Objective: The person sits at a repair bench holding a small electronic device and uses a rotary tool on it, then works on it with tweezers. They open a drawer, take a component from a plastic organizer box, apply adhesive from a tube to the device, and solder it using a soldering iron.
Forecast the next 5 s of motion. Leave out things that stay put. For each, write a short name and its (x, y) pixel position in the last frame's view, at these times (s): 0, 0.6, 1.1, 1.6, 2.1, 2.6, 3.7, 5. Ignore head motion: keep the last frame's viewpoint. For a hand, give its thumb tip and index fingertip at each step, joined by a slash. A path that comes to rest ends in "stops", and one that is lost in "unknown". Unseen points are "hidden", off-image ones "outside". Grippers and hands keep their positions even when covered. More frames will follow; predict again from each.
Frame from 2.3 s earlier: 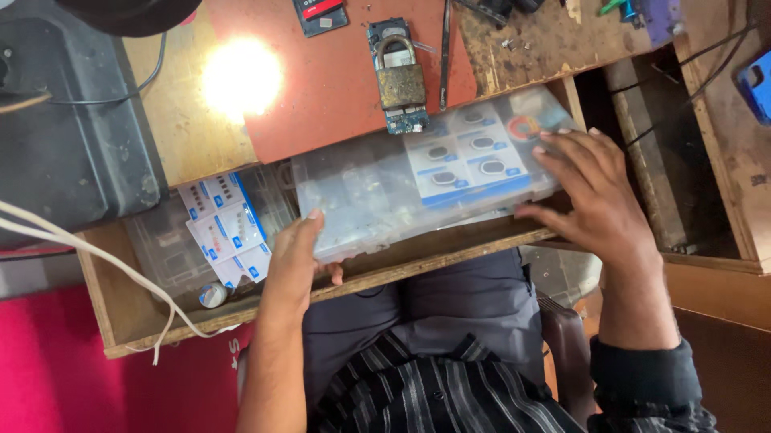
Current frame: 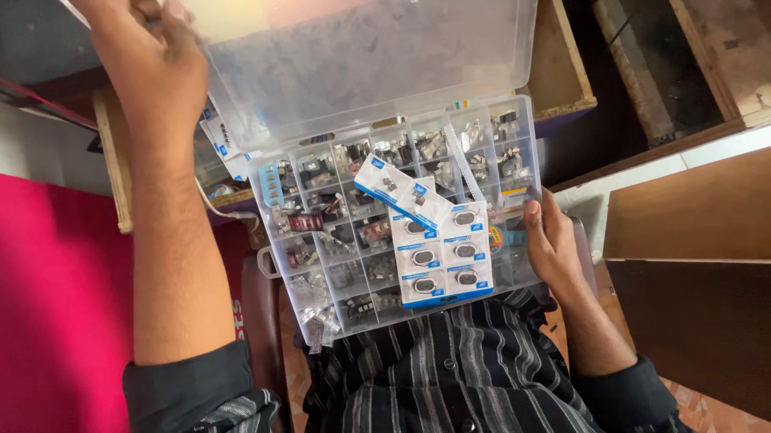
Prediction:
bunch of blue-and-white component cards: (431, 238) (431, 238) (416, 215) (377, 210) (373, 208) (369, 212) (354, 216) (357, 215)
small clear plastic parts bag: hidden hidden (491, 267) (491, 267) (491, 267) (488, 264) (500, 237) (474, 258)
right hand: (529, 200)/(525, 184) (543, 223)/(546, 216) (503, 242)/(490, 227) (514, 289)/(501, 258) (497, 288)/(496, 267) (483, 278)/(489, 258) (502, 240)/(503, 237) (481, 255)/(485, 252)

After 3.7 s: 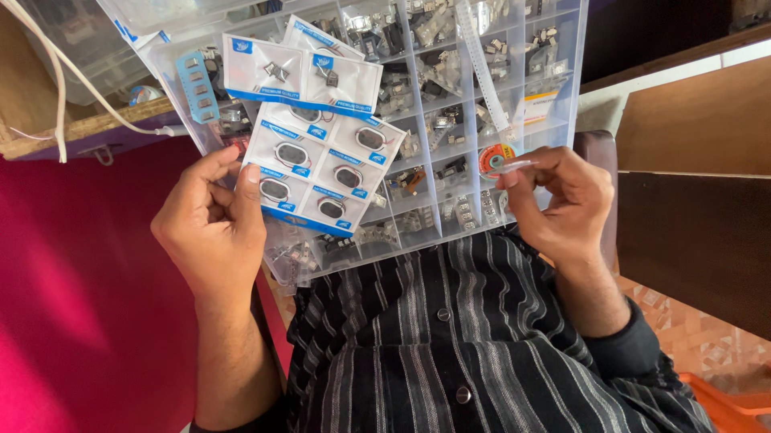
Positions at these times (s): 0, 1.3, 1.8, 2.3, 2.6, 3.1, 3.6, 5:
bunch of blue-and-white component cards: (316, 135) (321, 133) (318, 131) (335, 157) stops
small clear plastic parts bag: (511, 167) (472, 194) (486, 207) (469, 214) (459, 214) (452, 216) (420, 223) (435, 215)
left hand: (253, 166)/(231, 150) (258, 163)/(242, 152) (254, 160)/(236, 149) (444, 255)/(440, 216) (431, 243)/(437, 224) (417, 231)/(416, 213) (397, 230)/(400, 216) (418, 232)/(443, 230)
right hand: (512, 172)/(514, 167) (482, 190)/(488, 186) (508, 185)/(504, 185) (488, 186)/(491, 185) (475, 183)/(468, 179) (482, 195)/(477, 189) (475, 218)/(487, 198) (447, 219)/(447, 206)

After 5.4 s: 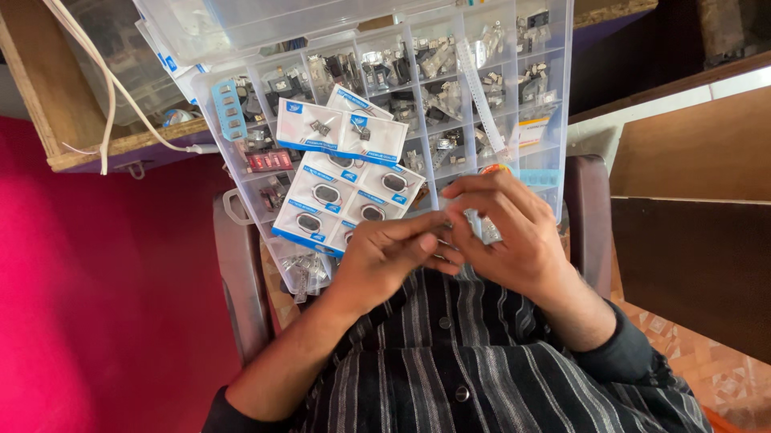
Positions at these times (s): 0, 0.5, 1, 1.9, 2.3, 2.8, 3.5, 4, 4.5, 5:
clear plastic organizer box: (390, 144) (390, 144) (390, 144) (390, 144) (390, 144) (390, 144) (411, 131) (394, 147) (404, 129) (466, 92)
small clear plastic parts bag: (446, 223) (428, 207) (410, 200) (451, 206) (468, 224) hidden hidden hidden hidden hidden
tiny silver connector: hidden hidden hidden (485, 221) (596, 201) (630, 188) outside hidden hidden hidden
left hand: (426, 236)/(447, 217) (412, 222)/(425, 200) (405, 213)/(417, 186) (438, 235)/(441, 200) (451, 240)/(460, 208) (329, 175)/(328, 136) (58, 75)/(155, 89) (250, 223)/(229, 190) (286, 238)/(218, 179) (305, 190)/(268, 137)
right hand: (450, 213)/(456, 202) (437, 225)/(436, 212) (426, 240)/(429, 229) (508, 165)/(458, 173) (660, 151)/(601, 152) (699, 140)/(640, 141) outside outside outside (616, 157)/(625, 91)

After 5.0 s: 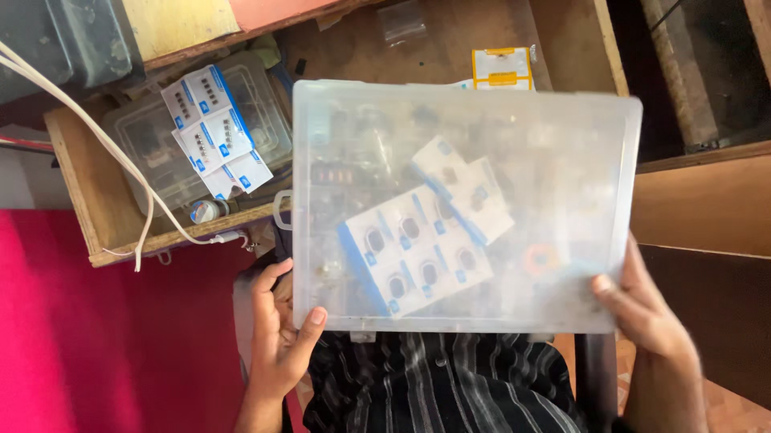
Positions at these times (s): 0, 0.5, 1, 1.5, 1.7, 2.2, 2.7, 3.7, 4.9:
clear plastic organizer box: (460, 209) (454, 156) (446, 65) (436, 31) (427, 45) (434, 44) stops
left hand: (319, 310)/(287, 261) (293, 260)/(282, 228) (329, 165)/(287, 132) (350, 92)/(305, 70) (362, 86)/(327, 62) outside outside outside outside
right hand: (597, 279)/(603, 210) (642, 202)/(635, 163) (577, 113)/(595, 30) outside (527, 17)/outside outside outside outside outside

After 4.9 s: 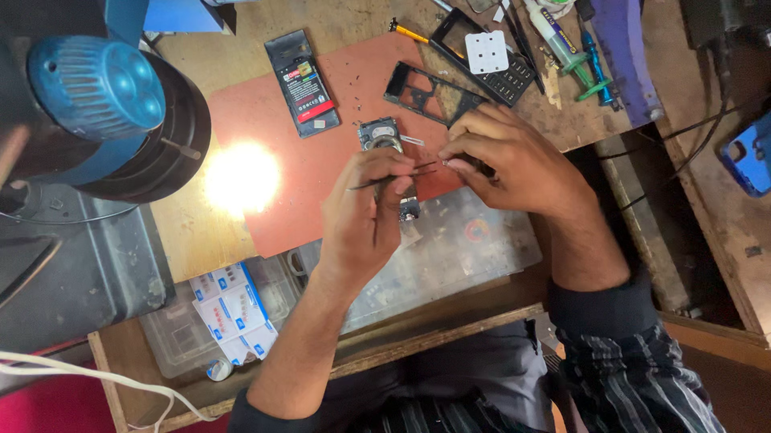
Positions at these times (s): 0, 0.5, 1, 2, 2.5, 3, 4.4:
black tweezers: (394, 176) (407, 165) (410, 161) (393, 167) (396, 169) (399, 173) (399, 174)
syringe tube with green plunger: (563, 49) (563, 49) (563, 49) (568, 47) (573, 66) (510, 153) (502, 155)
left hand: (404, 175)/(399, 167) (420, 171)/(418, 158) (425, 164)/(423, 152) (419, 166)/(415, 159) (414, 169)/(411, 162) stops
right hand: (454, 169)/(446, 154) (503, 147)/(478, 138) (505, 145)/(484, 136) (577, 84)/(587, 54) (611, 86)/(604, 76) (578, 122)/(553, 124) (569, 125)/(542, 133)

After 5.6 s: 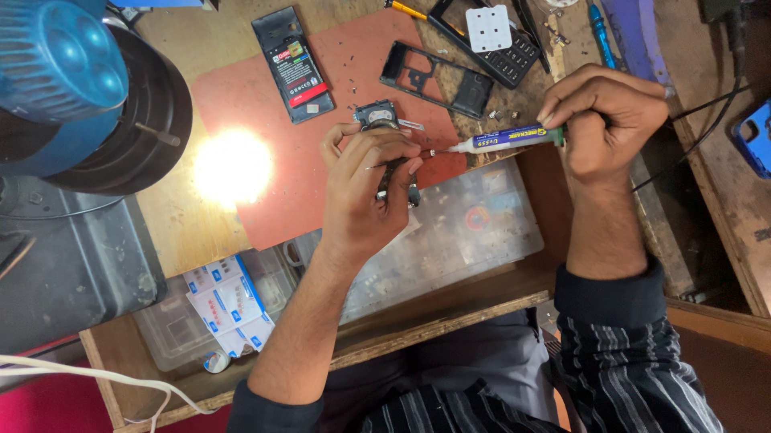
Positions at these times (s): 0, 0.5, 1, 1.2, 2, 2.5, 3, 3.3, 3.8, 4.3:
tiny silver connector: (432, 153) (432, 153) (432, 153) (434, 153) (446, 150) (443, 149) (453, 150) (455, 149) (477, 148) (495, 148)
black tweezers: (398, 161) (397, 162) (398, 161) (400, 161) (408, 156) (406, 156) (414, 156) (415, 156) (430, 155) (444, 156)
syringe tube with green plunger: (511, 138) (511, 139) (510, 137) (570, 68) (557, 37) stops
black soldering iron: hidden hidden hidden hidden hidden hidden (755, 177) (749, 172) (759, 173) outside
left hand: (415, 159)/(411, 153) (414, 160)/(411, 153) (415, 159)/(412, 152) (414, 158)/(413, 153) (423, 155)/(421, 147) (422, 153)/(420, 146) (428, 154)/(426, 147) (430, 153)/(429, 146) (447, 148)/(446, 146) (464, 148)/(456, 151)
right hand: (584, 102)/(552, 111) (584, 103)/(554, 112) (590, 100)/(560, 111) (651, 72)/(620, 72) outside outside (744, 134)/(731, 135) (735, 135)/(728, 134) (745, 139)/(741, 131) (764, 140)/(761, 131)

